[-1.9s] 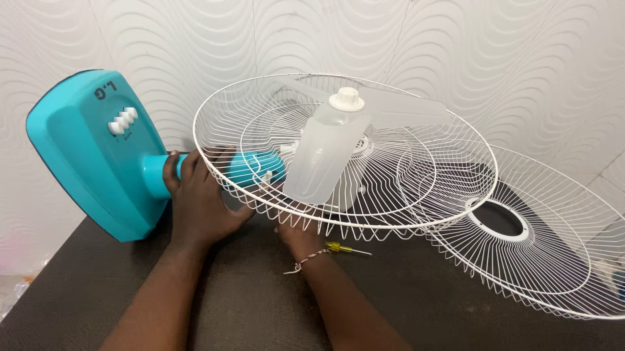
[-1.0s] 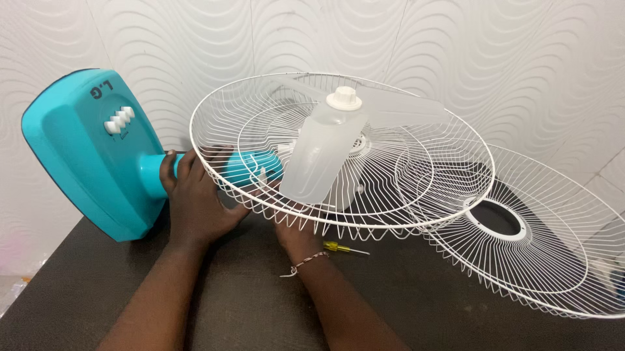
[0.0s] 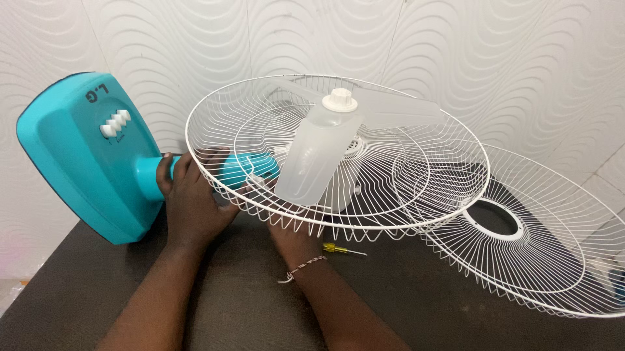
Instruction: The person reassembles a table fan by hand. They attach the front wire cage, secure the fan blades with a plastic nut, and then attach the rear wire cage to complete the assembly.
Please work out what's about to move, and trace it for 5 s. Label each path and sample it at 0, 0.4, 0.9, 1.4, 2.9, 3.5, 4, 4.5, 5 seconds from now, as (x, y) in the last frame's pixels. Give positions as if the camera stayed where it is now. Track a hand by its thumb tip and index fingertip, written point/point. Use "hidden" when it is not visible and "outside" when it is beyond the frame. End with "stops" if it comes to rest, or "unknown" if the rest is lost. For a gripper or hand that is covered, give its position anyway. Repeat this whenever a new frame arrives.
right hand: (275, 211)/(270, 193) (267, 206)/(266, 188) (276, 211)/(276, 199) (259, 213)/(260, 217) (272, 211)/(273, 202) (264, 229)/(267, 210) (270, 213)/(272, 205) (273, 222)/(270, 210) (268, 227)/(270, 215)

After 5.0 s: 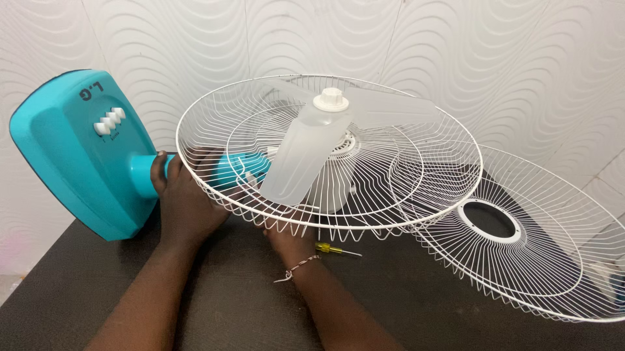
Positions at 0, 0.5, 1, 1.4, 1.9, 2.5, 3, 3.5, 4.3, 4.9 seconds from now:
small white plastic knob: (250, 179) (254, 178) (253, 177) (253, 180) (253, 181) (250, 176) (248, 181) (253, 183) (258, 189) (261, 188)
left hand: (246, 188)/(218, 153) (253, 197)/(223, 155) (241, 189)/(218, 153) (245, 188)/(220, 149) (239, 194)/(231, 158) (253, 181)/(241, 162) (259, 198)/(243, 162) (257, 192)/(245, 161) (255, 190)/(242, 160) (254, 187)/(244, 162)
right hand: (267, 226)/(269, 214) (267, 209)/(269, 198) (264, 211)/(267, 207) (257, 204)/(264, 200) (255, 197)/(263, 193) (249, 173)/(251, 177) (278, 196)/(267, 203) (249, 192)/(249, 197) (256, 209)/(266, 205) (247, 195)/(258, 188)

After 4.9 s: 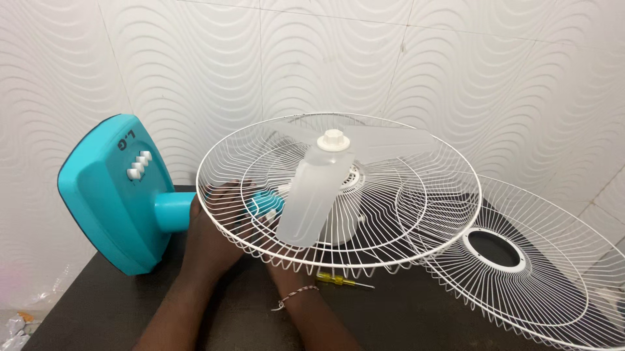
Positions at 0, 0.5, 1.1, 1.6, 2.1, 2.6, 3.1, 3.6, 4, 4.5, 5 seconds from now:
left hand: (267, 216)/(258, 193) (272, 220)/(259, 192) (258, 222)/(244, 186) (254, 217)/(246, 187) (250, 218)/(244, 188) (253, 217)/(247, 187) stops
right hand: (258, 222)/(267, 215) (263, 223)/(272, 216) (263, 232)/(271, 225) (265, 228)/(273, 219) (267, 233)/(275, 224) (271, 225)/(277, 216) (270, 231)/(277, 221) (270, 228)/(277, 217) (269, 226)/(275, 215) (278, 228)/(282, 222) (274, 228)/(280, 230)

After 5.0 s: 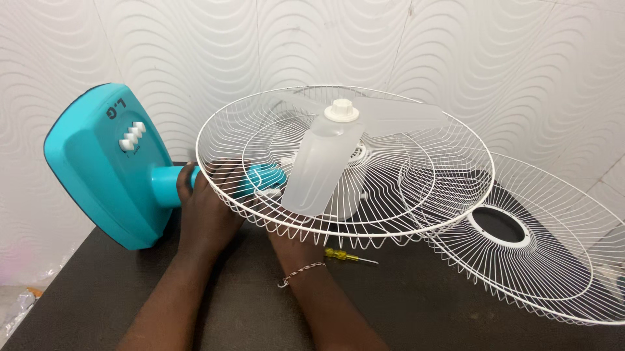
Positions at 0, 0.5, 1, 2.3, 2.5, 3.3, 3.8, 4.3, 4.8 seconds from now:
teal table fan with blades and rear wire cage: (310, 177) (310, 177) (306, 177) (296, 177) stops
left hand: (255, 197)/(245, 166) (253, 199)/(244, 169) (250, 197)/(241, 165) (267, 216)/(257, 204) (270, 215)/(263, 207) (264, 203)/(266, 203) (258, 194)/(262, 193) (253, 198)/(261, 202) (254, 198)/(253, 195)
right hand: (275, 209)/(281, 211) (278, 206)/(276, 218) (291, 224)/(296, 223) (357, 203)/(358, 204) (359, 201)/(358, 198) (360, 199)/(360, 199) (358, 201)/(357, 205) stops

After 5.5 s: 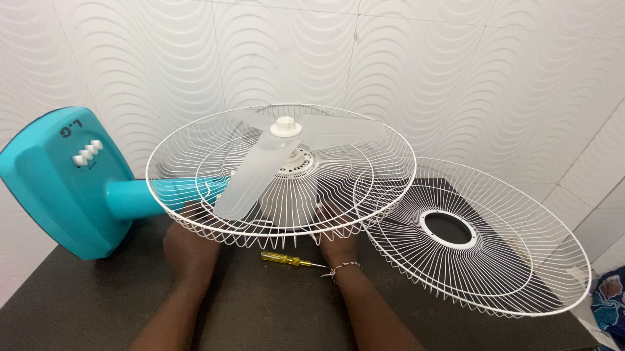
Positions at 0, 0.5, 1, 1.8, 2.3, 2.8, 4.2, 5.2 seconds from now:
white front wire cage: (469, 236) (469, 236) (469, 236) (469, 236) (469, 236) (456, 229) (540, 161) (427, 125)
left hand: (214, 222)/(207, 224) (220, 216)/(223, 219) (217, 221)/(210, 227) (264, 249)/(248, 259) (367, 256)/(362, 234) (432, 297)/(428, 245) (517, 144)/(517, 164) (314, 84)/(307, 71)
right hand: (318, 212)/(320, 213) (318, 211)/(320, 217) (317, 220)/(320, 220) (326, 239)/(338, 244) (374, 236)/(376, 228) (406, 253)/(403, 250) (588, 214)/outside (577, 189)/(558, 176)

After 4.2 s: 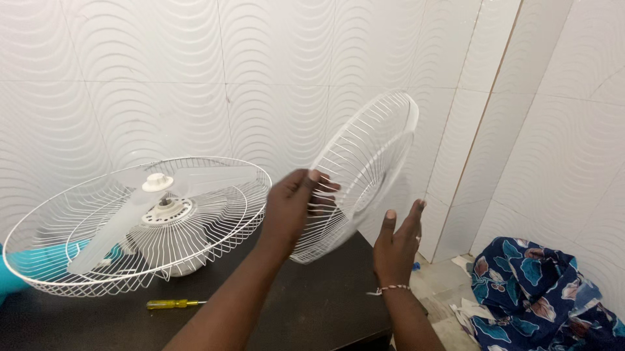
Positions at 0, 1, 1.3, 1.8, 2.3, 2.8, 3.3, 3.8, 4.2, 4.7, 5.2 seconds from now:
white front wire cage: (356, 178) (284, 160) (223, 151) (152, 169) (154, 189) (160, 197) (160, 204) (164, 210) (163, 211) (163, 207) (182, 205)
left hand: (315, 171)/(327, 184) (155, 145)/(159, 133) (91, 122)/(61, 116) (18, 172)/outside (22, 186)/(24, 191) (30, 190)/(30, 208) (25, 197)/(35, 211) (24, 201)/(53, 221) (13, 206)/(26, 220) outside/(44, 204) (14, 224)/(50, 208)
right hand: (391, 212)/(421, 201) (384, 195)/(386, 186) (334, 179)/(344, 168) (264, 153)/(282, 143) (259, 162)/(270, 159) (260, 165)/(271, 158) (260, 173)/(269, 168) (270, 178)/(274, 175) (271, 178)/(277, 170) (270, 182)/(278, 177) (290, 181)/(276, 179)

